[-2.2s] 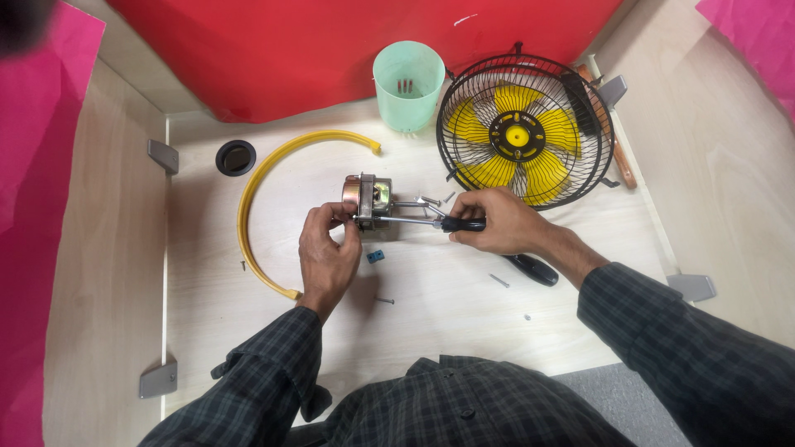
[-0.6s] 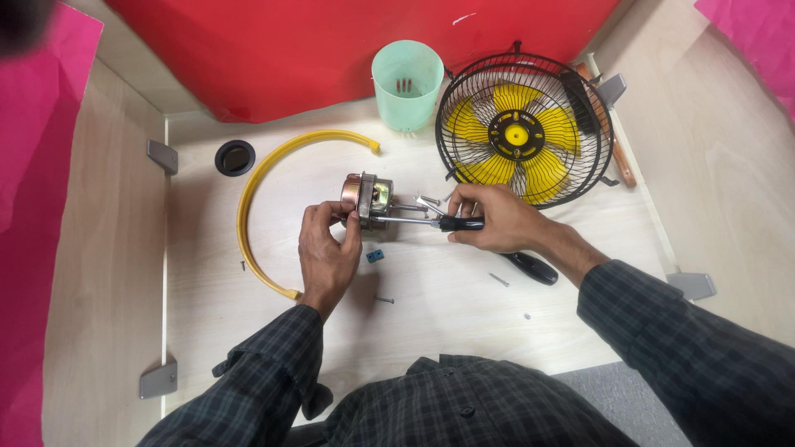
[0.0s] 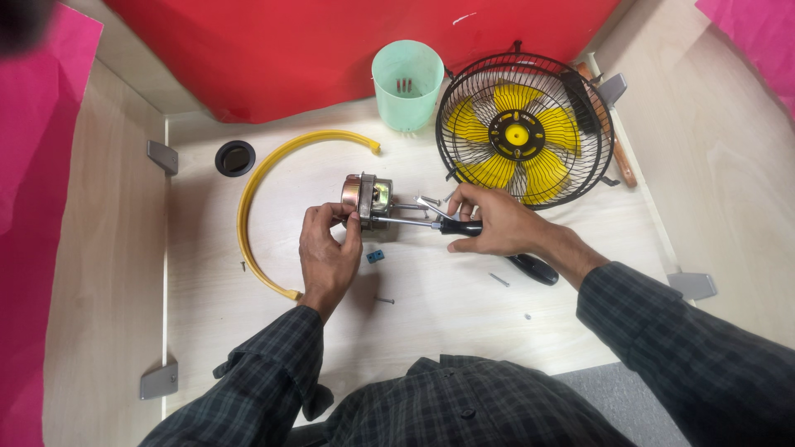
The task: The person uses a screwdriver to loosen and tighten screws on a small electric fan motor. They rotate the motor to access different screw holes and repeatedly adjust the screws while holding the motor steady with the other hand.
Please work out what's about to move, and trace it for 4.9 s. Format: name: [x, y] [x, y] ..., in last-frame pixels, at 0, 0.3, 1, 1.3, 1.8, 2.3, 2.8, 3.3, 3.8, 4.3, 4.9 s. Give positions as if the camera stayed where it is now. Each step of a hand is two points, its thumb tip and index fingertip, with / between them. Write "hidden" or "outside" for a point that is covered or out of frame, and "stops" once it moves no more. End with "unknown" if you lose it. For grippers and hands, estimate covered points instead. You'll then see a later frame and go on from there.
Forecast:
black-handled screwdriver: [437, 225] [438, 225] [438, 223] [449, 219] [407, 196] [396, 187] [394, 201] [435, 232] stops
right hand: [456, 250]/[456, 220] [457, 251]/[453, 226] [452, 248]/[451, 217] [457, 249]/[461, 232] [386, 220]/[394, 220] [376, 212]/[388, 215] [379, 225]/[396, 234] [433, 245]/[443, 243] stops

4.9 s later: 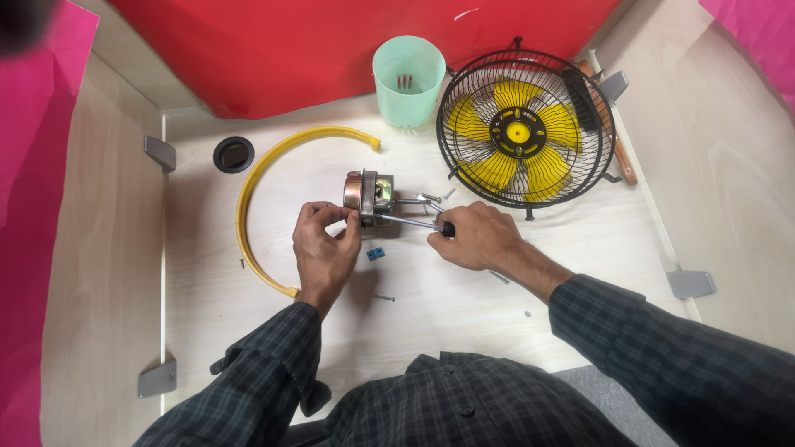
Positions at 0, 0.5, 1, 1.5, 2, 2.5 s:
right hand: [438, 240]/[447, 236] [464, 234]/[454, 213] [449, 236]/[448, 217] [449, 235]/[442, 215] [447, 247]/[446, 219] [444, 251]/[443, 218]

